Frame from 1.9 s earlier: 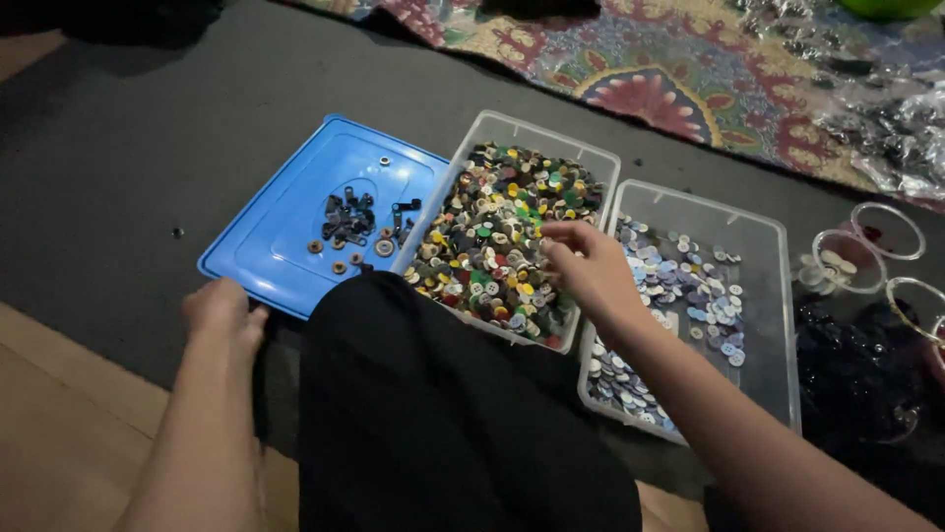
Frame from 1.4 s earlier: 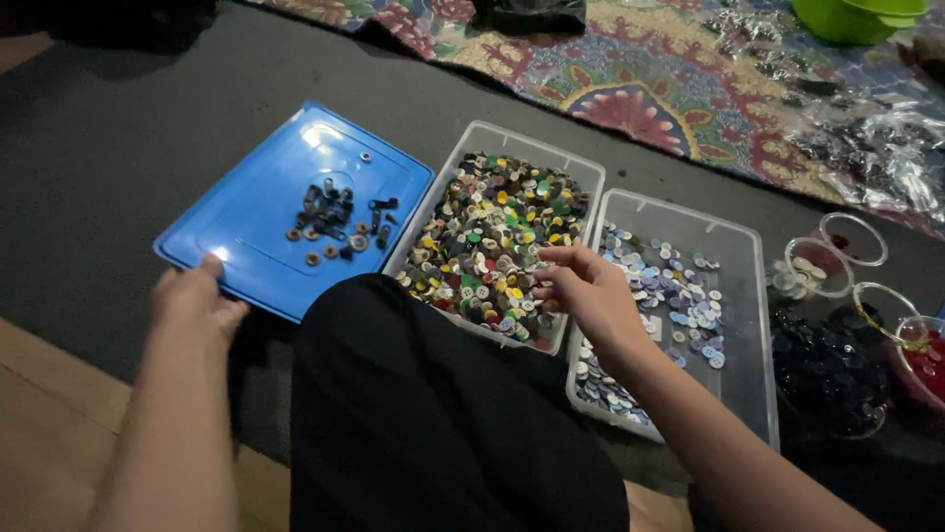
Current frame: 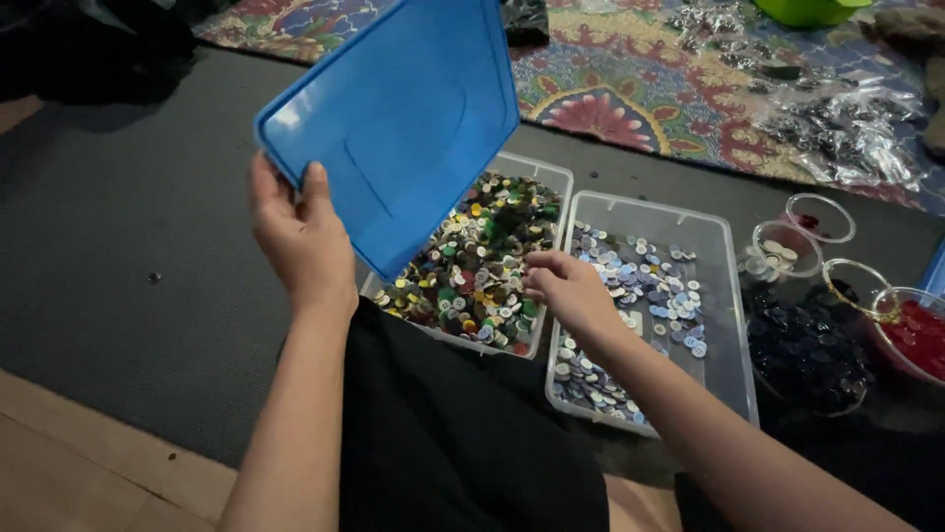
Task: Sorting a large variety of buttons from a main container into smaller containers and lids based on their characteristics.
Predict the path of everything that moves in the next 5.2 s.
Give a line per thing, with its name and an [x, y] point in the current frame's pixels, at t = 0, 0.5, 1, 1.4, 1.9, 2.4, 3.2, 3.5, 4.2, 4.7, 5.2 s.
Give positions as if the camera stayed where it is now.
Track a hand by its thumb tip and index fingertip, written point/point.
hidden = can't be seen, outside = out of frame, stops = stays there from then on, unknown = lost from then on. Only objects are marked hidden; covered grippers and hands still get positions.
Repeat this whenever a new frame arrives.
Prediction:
blue plastic lid: [402, 126] [625, 191] [794, 217] [757, 255] [782, 261] [803, 261] [790, 321] [777, 312] [685, 306] [686, 319] [698, 314]
clear tub of multicolored buttons: [480, 254] [480, 254] [498, 253] [494, 244] [401, 203] [459, 197] stops
clear tub of blue and white buttons: [650, 307] [650, 307] [650, 307] [650, 307] [650, 307] [676, 391] [610, 286] [609, 278] [600, 257] [601, 268] [603, 268]
left hand: [313, 168]/[278, 141] [516, 243]/[486, 242] [548, 321]/[532, 305] [544, 282]/[528, 272] [447, 243]/[428, 245] [599, 320]/[573, 338] [532, 272]/[523, 259] [622, 377]/[623, 367] [598, 354]/[596, 362] [615, 377]/[611, 382] [584, 303]/[585, 291]
right hand: [531, 273]/[525, 259] [679, 275]/[695, 252] [890, 293]/[905, 258] [871, 338]/[883, 312] [911, 342]/[914, 314] [936, 341]/[934, 315] [893, 345]/[890, 315] [868, 327]/[866, 298] [756, 366]/[763, 344] [760, 376]/[766, 347] [758, 389]/[764, 346]

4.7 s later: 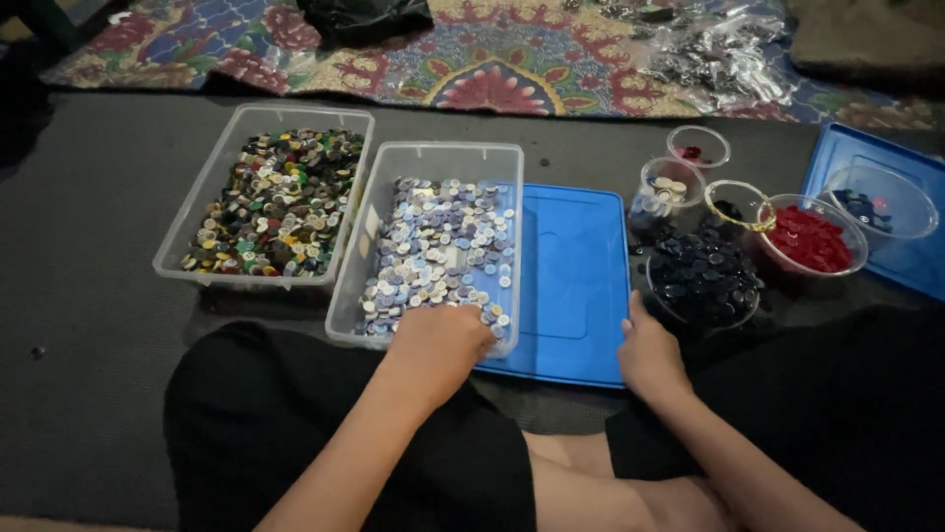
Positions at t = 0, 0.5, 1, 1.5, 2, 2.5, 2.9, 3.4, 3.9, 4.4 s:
left hand: [479, 348]/[477, 354] [452, 285]/[455, 273] [491, 254]/[491, 257] [528, 261]/[551, 248] [466, 299]/[472, 297] [477, 262]/[490, 269] [482, 303]/[481, 293] [453, 303]/[460, 302] [473, 299]/[471, 293] [460, 302]/[461, 294]
right hand: [627, 323]/[634, 296] [625, 336]/[626, 295] [591, 317]/[583, 290] [613, 332]/[603, 309] [599, 335]/[592, 315] [589, 319]/[570, 302] [575, 314]/[564, 292] [499, 301]/[498, 305] [553, 263]/[547, 249] [585, 308]/[575, 294]

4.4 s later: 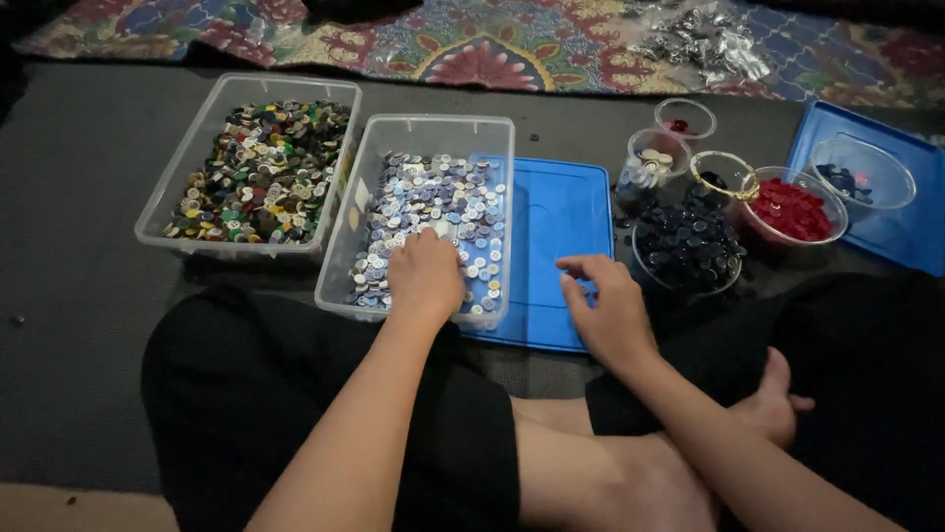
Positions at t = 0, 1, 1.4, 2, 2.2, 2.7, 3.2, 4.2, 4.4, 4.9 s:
left hand: [444, 276]/[445, 268] [440, 253]/[447, 246] [449, 272]/[452, 268] [459, 247]/[464, 259] [547, 256]/[539, 260] [426, 256]/[430, 247] [428, 246]/[422, 257] [440, 254]/[428, 252] [439, 247]/[423, 246] [441, 251]/[433, 262]
right hand: [567, 282]/[558, 268] [586, 291]/[583, 285] [543, 308]/[542, 300] [548, 292]/[547, 271] [552, 281]/[554, 258] [564, 297]/[589, 317] [568, 293]/[572, 285] [564, 294]/[573, 304] [560, 296]/[568, 311] [558, 296]/[568, 313]

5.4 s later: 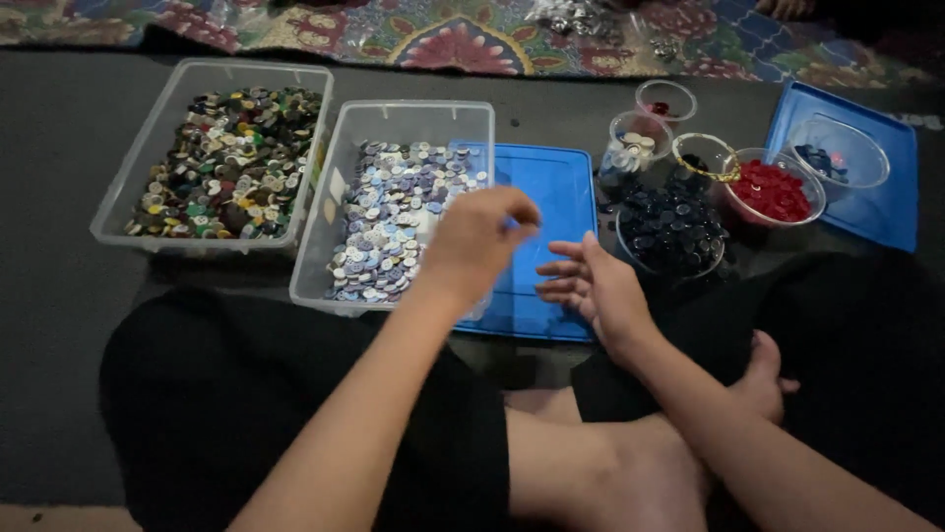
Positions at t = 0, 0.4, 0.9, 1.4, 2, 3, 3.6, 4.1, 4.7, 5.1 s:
left hand: [535, 229]/[533, 221] [515, 232]/[523, 221] [409, 235]/[408, 220] [430, 225]/[420, 230] [540, 269]/[531, 271] [431, 225]/[441, 231] [427, 243]/[423, 244] [553, 245]/[524, 225] [495, 212]/[499, 187] [439, 249]/[444, 213]
right hand: [593, 234]/[553, 247] [564, 274]/[567, 262] [560, 272]/[555, 257] [544, 274]/[534, 260] [539, 281]/[532, 271] [563, 276]/[551, 256] [565, 275]/[554, 254] [562, 258]/[552, 240] [577, 251]/[573, 253] [531, 312]/[525, 302]

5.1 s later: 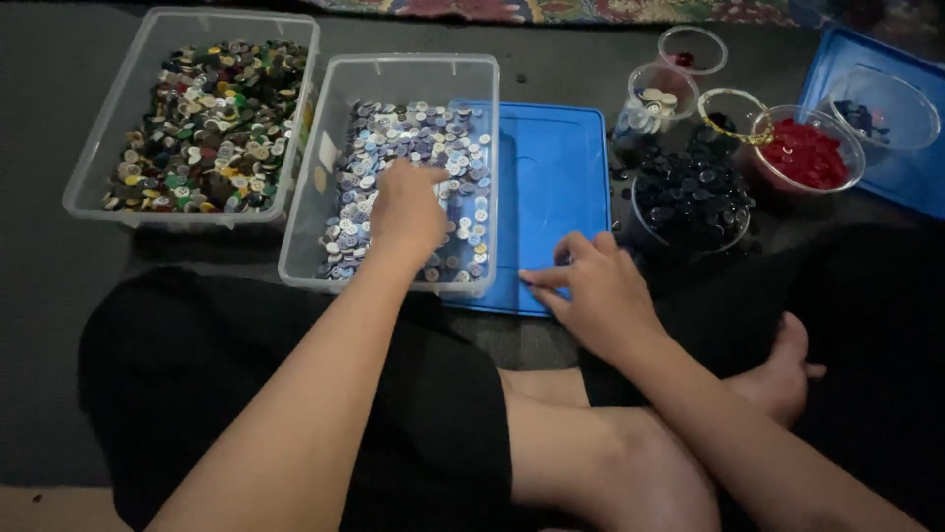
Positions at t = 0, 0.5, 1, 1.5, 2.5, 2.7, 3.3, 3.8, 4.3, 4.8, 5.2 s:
small bunch of purple buttons: [572, 251] [569, 255] [576, 256] [584, 254] [602, 250] stops
left hand: [439, 223]/[444, 184] [454, 192]/[450, 191] [442, 183]/[445, 187] [511, 182]/[514, 195] [472, 193]/[463, 185] [476, 188]/[465, 182] [476, 171]/[476, 183] [568, 223]/[572, 221] [526, 194]/[531, 201] [397, 259]/[406, 246] [403, 243]/[402, 245]
right hand: [538, 290]/[532, 280] [572, 284]/[575, 278] [573, 269]/[572, 254] [569, 241]/[577, 217] [588, 248]/[580, 226] [584, 247]/[571, 228] [583, 244]/[571, 227] [582, 242]/[581, 201] [586, 235]/[588, 234] [597, 252]/[599, 233] [593, 254]/[591, 231]

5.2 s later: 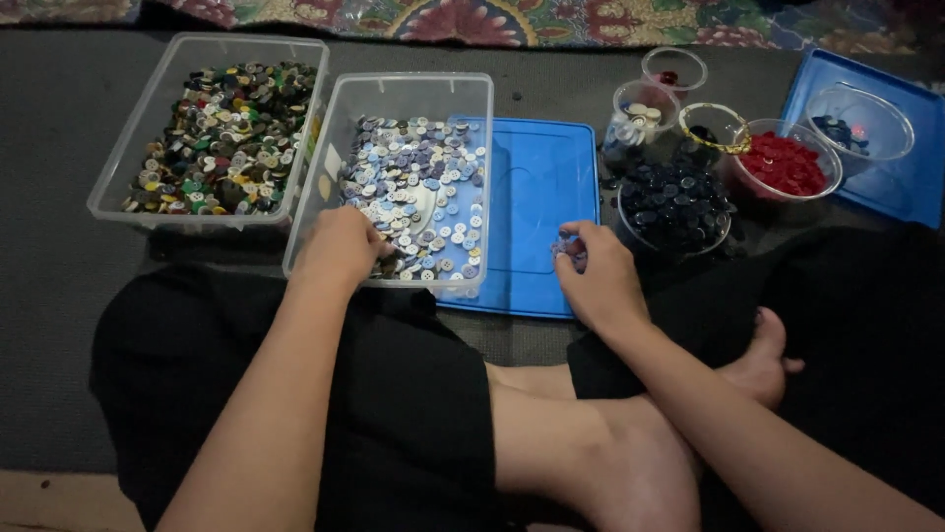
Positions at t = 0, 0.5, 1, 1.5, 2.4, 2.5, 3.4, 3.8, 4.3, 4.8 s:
small bunch of purple buttons: [567, 248] hidden hidden hidden [555, 238] [549, 237] [553, 240] [555, 241] [559, 248] [559, 248]
left hand: [381, 251]/[381, 253] [401, 208]/[401, 223] [412, 204]/[405, 201] [517, 219]/[501, 254] [393, 252]/[399, 238] [400, 252]/[403, 239] [514, 259]/[509, 257] [421, 239]/[421, 228] [478, 205]/[470, 205] [442, 250]/[447, 244]
right hand: [563, 259]/[561, 236] [556, 245]/[544, 226] [550, 242]/[536, 224] [550, 238]/[549, 240] [533, 283]/[544, 253] [537, 269]/[553, 240] [516, 263]/[511, 255] [543, 251]/[558, 232] [515, 244]/[524, 207] [550, 242]/[558, 239]

